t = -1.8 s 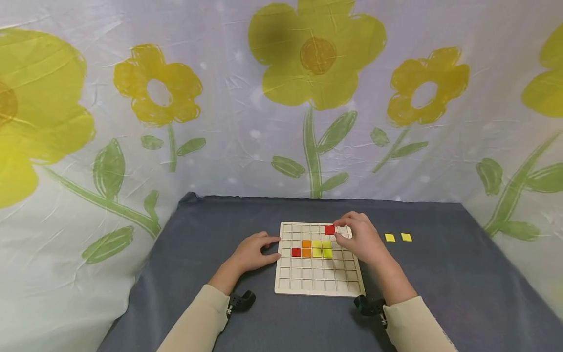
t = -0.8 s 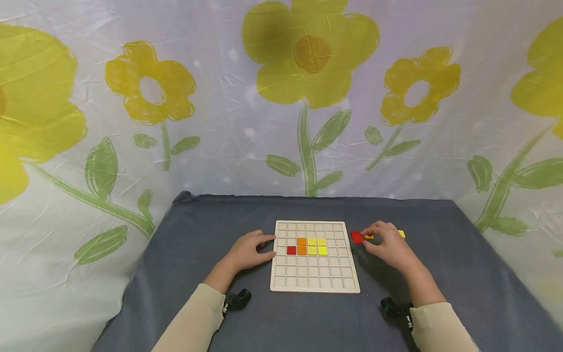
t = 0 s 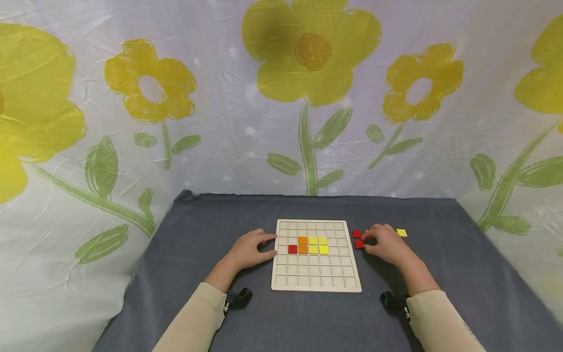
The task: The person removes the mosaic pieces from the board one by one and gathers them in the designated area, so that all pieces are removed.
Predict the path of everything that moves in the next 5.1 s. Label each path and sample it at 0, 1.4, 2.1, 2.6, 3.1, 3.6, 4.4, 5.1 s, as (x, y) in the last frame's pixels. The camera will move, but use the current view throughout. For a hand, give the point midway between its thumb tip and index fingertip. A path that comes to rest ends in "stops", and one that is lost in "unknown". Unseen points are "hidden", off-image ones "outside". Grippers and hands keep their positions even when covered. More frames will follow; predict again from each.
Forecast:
orange square tile: (303, 241) (303, 241) (303, 241) (303, 241) (302, 241) (302, 239) (308, 226) (332, 213)
right hand: (354, 243) (334, 228) (312, 227) (300, 236) (297, 242) (298, 239) (304, 227) (329, 215)

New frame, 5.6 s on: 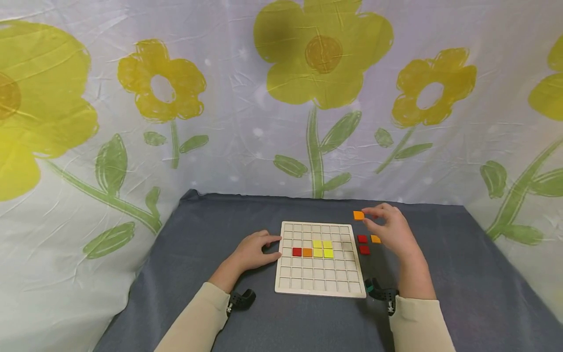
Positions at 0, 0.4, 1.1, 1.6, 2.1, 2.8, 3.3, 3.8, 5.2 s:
orange square tile: (359, 215) (373, 220) (382, 241) (379, 251) stops
right hand: (355, 216) (368, 220) (377, 240) (374, 249) (374, 244) (363, 220) (338, 223) (317, 234) (311, 241)

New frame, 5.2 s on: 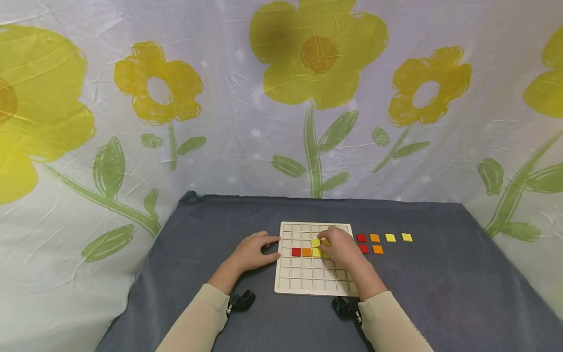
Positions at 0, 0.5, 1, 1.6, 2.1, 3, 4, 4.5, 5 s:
yellow square tile: (316, 242) (321, 232) (335, 221) (356, 216) (375, 220) (397, 242) (394, 251) stops
right hand: (310, 241) (316, 232) (331, 222) (352, 217) (370, 219) (391, 241) (391, 240) (381, 226) (356, 225)

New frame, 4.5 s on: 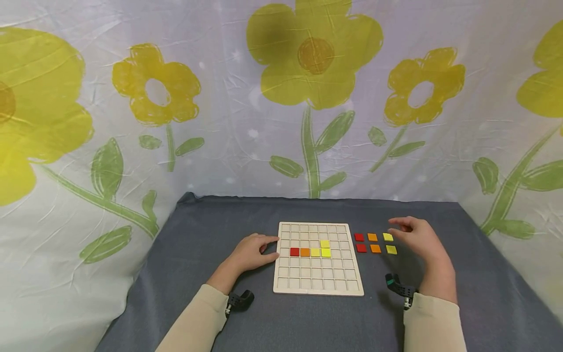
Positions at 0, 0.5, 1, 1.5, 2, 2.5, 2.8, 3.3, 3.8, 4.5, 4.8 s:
yellow square tile: (325, 243) (325, 243) (325, 243) (325, 243) (324, 243) (326, 240) (330, 232) (344, 222) (364, 218) (396, 223) (407, 230)
right hand: (379, 226) (354, 224) (329, 234) (322, 243) (321, 242) (322, 238) (326, 231) (341, 222) (360, 219) (391, 222) (400, 230)

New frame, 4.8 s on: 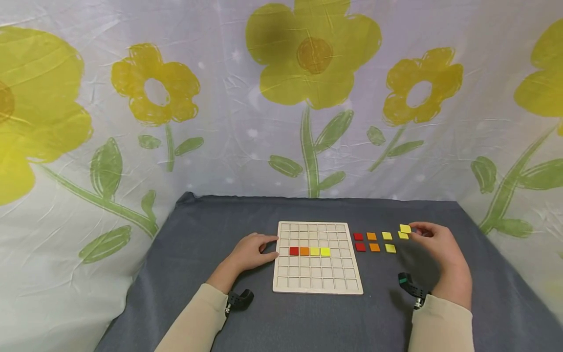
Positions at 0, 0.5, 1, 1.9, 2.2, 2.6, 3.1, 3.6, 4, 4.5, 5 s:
yellow square tile: (406, 229) (408, 247) stops
red square tile: (294, 251) (294, 251) (294, 251) (294, 251) (294, 251) (294, 251) (294, 251) (294, 251) (294, 250) (294, 242) (309, 229)
right hand: (399, 229) (405, 244) (403, 245) (367, 216) (346, 217) (319, 222) (293, 242) (291, 254) (290, 249) (291, 242) (304, 231)

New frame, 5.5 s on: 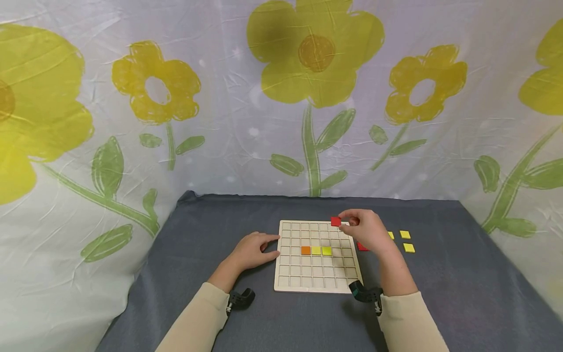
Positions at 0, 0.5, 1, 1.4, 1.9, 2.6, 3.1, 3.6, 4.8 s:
red square tile: (335, 221) (355, 227) (367, 250) (365, 258) stops
right hand: (331, 222) (350, 227) (362, 249) (362, 257) (359, 246) (348, 223) (324, 226) (303, 240) (301, 250)

